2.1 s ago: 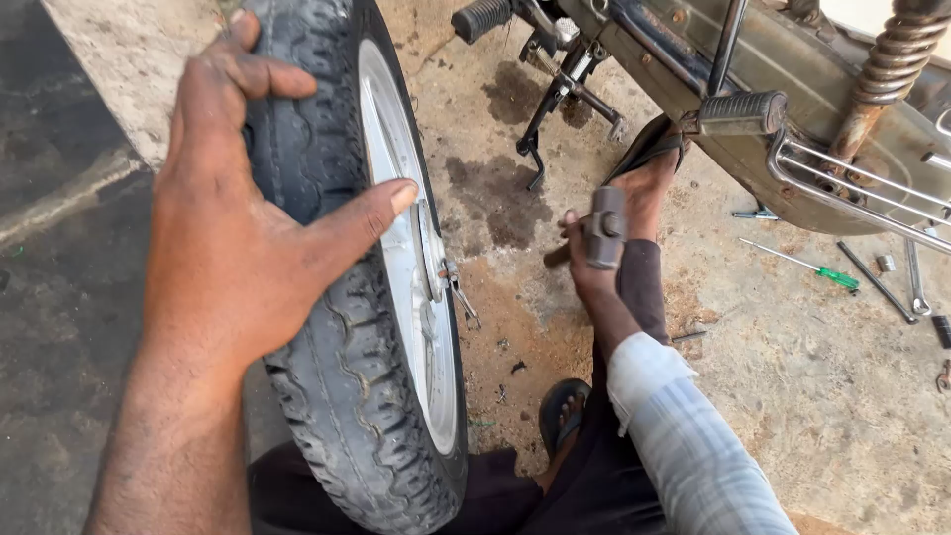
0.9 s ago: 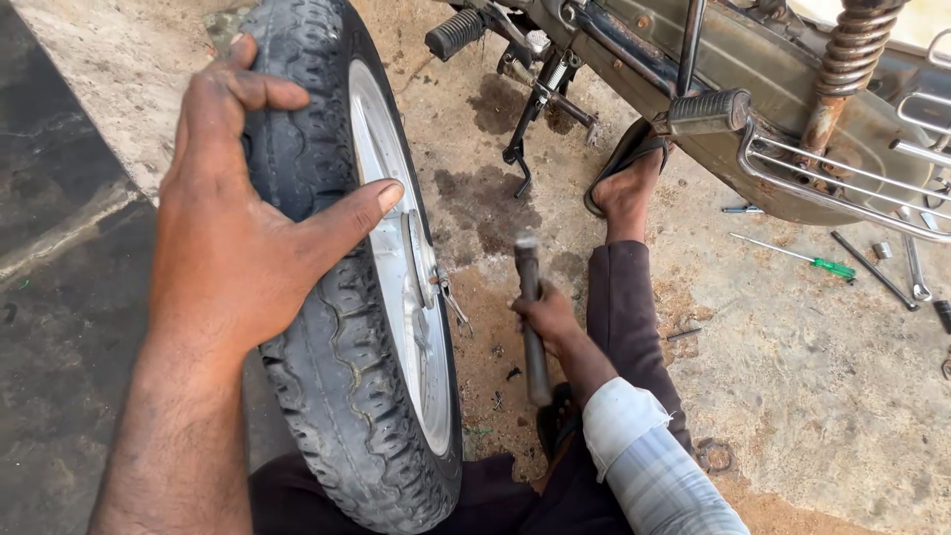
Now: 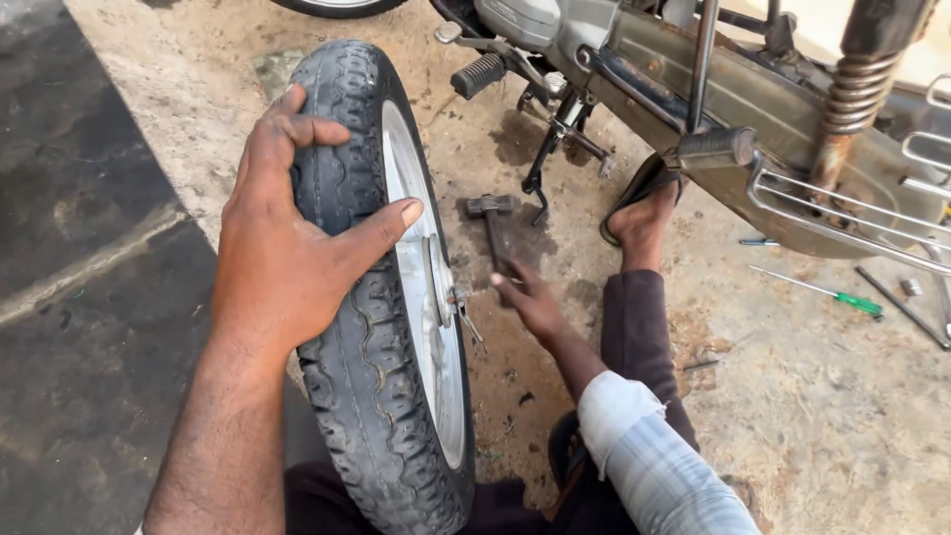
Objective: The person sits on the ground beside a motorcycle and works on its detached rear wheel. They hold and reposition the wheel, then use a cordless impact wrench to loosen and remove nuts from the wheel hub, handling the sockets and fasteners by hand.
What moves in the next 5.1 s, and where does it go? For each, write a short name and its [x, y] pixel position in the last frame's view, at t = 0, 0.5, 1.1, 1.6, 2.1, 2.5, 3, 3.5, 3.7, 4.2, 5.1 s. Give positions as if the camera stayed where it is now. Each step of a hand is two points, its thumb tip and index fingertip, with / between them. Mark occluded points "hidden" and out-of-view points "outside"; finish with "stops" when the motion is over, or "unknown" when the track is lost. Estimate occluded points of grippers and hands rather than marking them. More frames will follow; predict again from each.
detached motorcycle wheel: [386, 294] [397, 287] [385, 297] [414, 310] [384, 306] [478, 306] [476, 287] [475, 285] [479, 285] [485, 287] [501, 277]
left hand: [410, 209]/[332, 131] [433, 222]/[356, 145] [421, 207]/[362, 143] [420, 172]/[379, 116] [465, 197]/[451, 156] [396, 300]/[396, 287] [386, 272]/[407, 274] [443, 328]/[436, 313] [442, 326]/[434, 314] [449, 323]/[442, 317] [461, 321]/[455, 315]
right hand: [493, 279]/[499, 258] [447, 308]/[455, 242] [450, 314]/[462, 242] [423, 402]/[459, 251] [469, 350]/[535, 231] [609, 350]/[656, 211] [649, 391]/[679, 266] [656, 375]/[679, 243] [665, 381]/[686, 248] [674, 382]/[695, 250] [690, 375]/[713, 238]

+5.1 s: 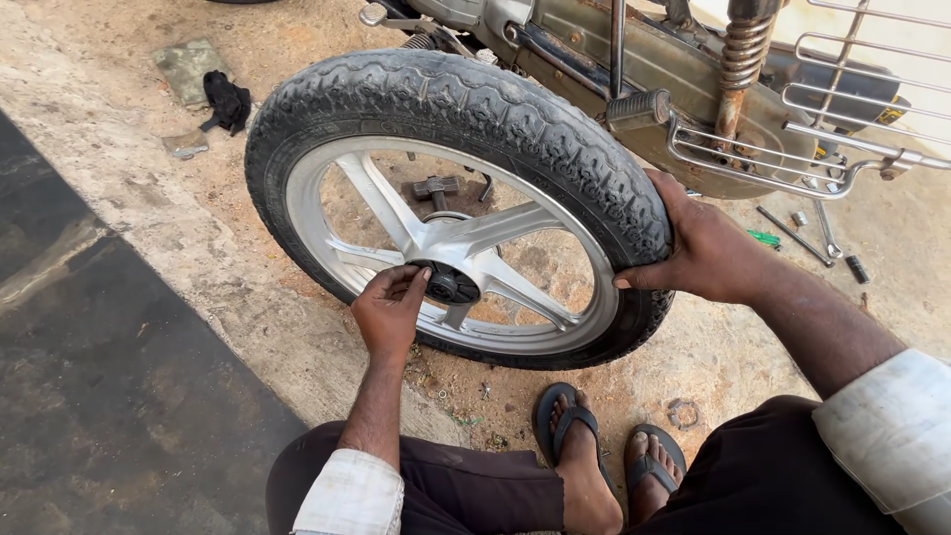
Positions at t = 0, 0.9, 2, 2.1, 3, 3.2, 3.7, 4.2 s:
detached motorcycle wheel: [458, 226] [448, 233] [747, 298] [769, 289] [858, 316] [852, 309] [864, 296] [850, 281]
small black rubber damper: hidden hidden hidden hidden [702, 452] [702, 452] [623, 391] [621, 381]
left hand: [423, 275]/[417, 271] [397, 224]/[430, 225] [636, 278]/[640, 259] [646, 273]/[653, 263] [621, 288]/[604, 266] [592, 267]/[575, 240] [610, 408]/[598, 376] [607, 375]/[606, 361]
right hand: [623, 284]/[631, 168] [626, 295]/[626, 188] outside outside outside outside outside outside

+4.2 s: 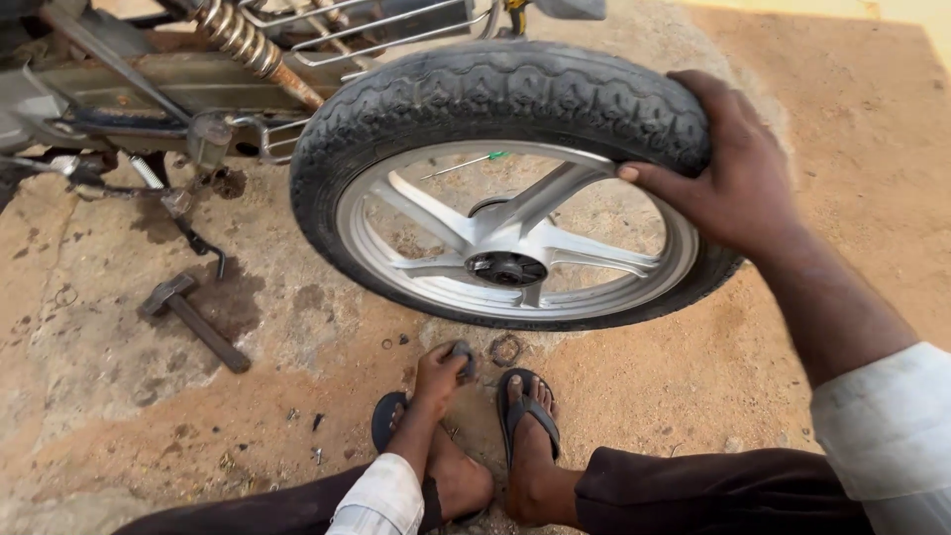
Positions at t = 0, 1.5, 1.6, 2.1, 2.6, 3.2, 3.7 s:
small black rubber damper: [464, 360] hidden [463, 263] [466, 265] hidden hidden hidden
left hand: [466, 355]/[465, 340] [466, 260]/[465, 248] [470, 268]/[461, 254] [473, 274]/[453, 238] [470, 278]/[457, 216] [465, 279]/[455, 213] [479, 265]/[458, 214]
right hand: [626, 179]/[681, 77] [610, 176]/[665, 79] [607, 174]/[667, 81] [609, 178]/[665, 83] [604, 179]/[660, 82] [602, 181]/[656, 85] [605, 168]/[657, 71]

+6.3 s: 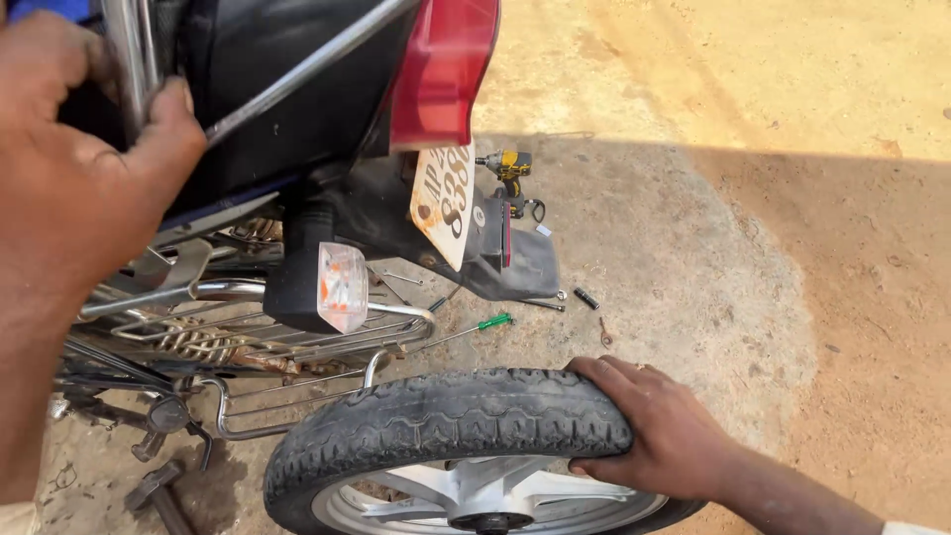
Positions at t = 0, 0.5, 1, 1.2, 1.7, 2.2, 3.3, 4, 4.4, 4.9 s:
detached motorcycle wheel: [478, 464] [447, 457] [478, 454] [487, 449] [490, 425] [453, 442] [457, 374] [433, 404] [464, 409] [450, 406]
right hand: [579, 468]/[568, 358] [525, 462]/[527, 352] [530, 446]/[526, 330] [539, 436]/[535, 334] [528, 409]/[538, 341] [433, 459]/[435, 399] [478, 320]/[477, 298] [438, 384]/[418, 335] [521, 440]/[504, 399] outside

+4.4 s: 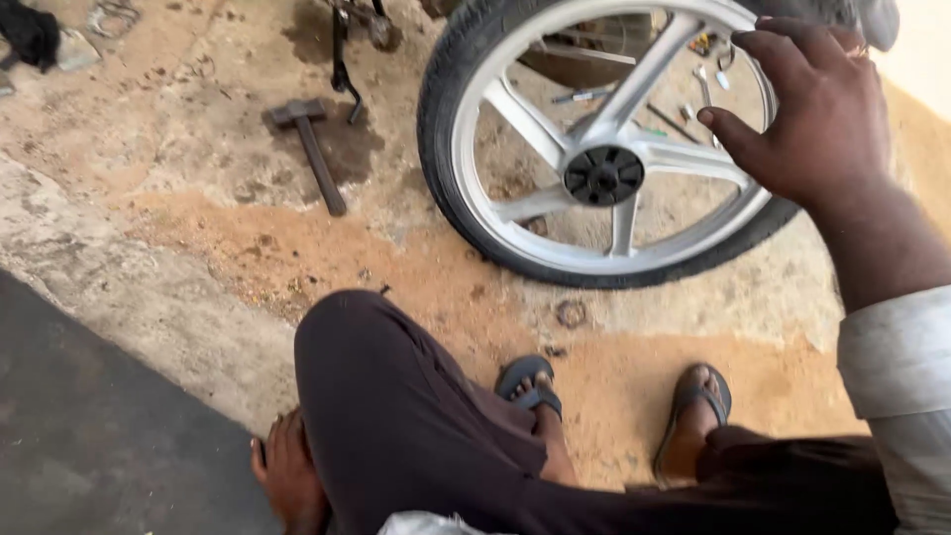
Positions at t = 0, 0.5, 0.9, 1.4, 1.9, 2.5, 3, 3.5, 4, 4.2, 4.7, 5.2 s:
detached motorcycle wheel: [612, 141] [601, 134] [601, 134] [601, 134] [589, 139] [518, 106] [506, 100] [519, 99] [544, 92] [563, 89] stops
left hand: [324, 437]/[297, 415] [351, 309]/[313, 295] [510, 211]/[502, 223] [530, 117]/[523, 106] [635, 29]/outside outside outside outside outside [426, 24]/outside [347, 293]/[324, 282] [268, 402]/[263, 403]
right hand: [721, 117]/[754, 52] [718, 266]/[721, 219] [681, 388]/[668, 341] [673, 375]/[659, 327] [665, 363]/[643, 310] [658, 359]/[638, 311] [661, 361]/[639, 317] [662, 357]/[642, 313] [656, 351]/[641, 306] [662, 353]/[641, 311] [661, 350]/[639, 305] [660, 349]/[634, 307]

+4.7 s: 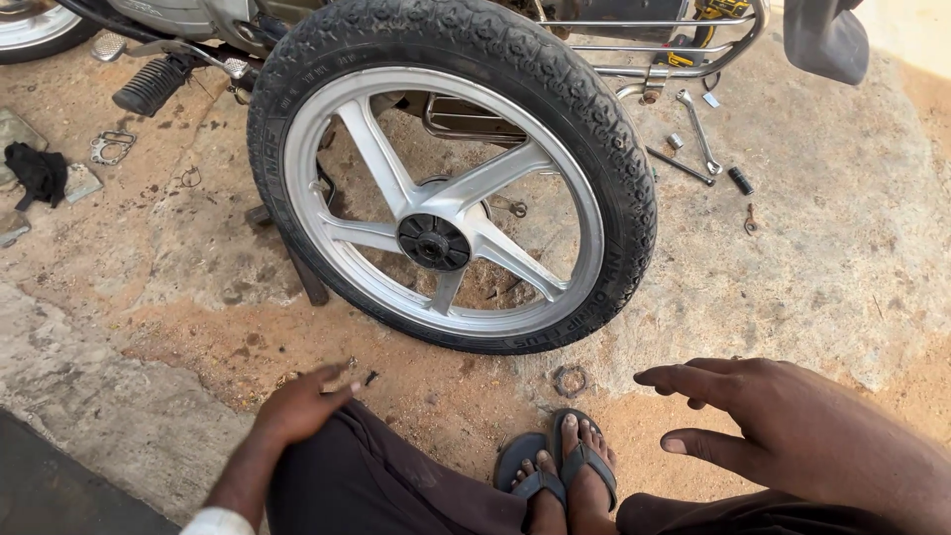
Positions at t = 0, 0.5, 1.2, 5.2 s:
yellow and black cordless impact wrench: [704, 28] [704, 28] [704, 28] [809, 63]
left hand: [358, 383]/[340, 371] [303, 496]/[299, 497] [324, 460]/[299, 463] unknown
right hand: [663, 440]/[642, 378] [660, 440]/[635, 381] [654, 449]/[623, 382] [787, 102]/[813, 90]

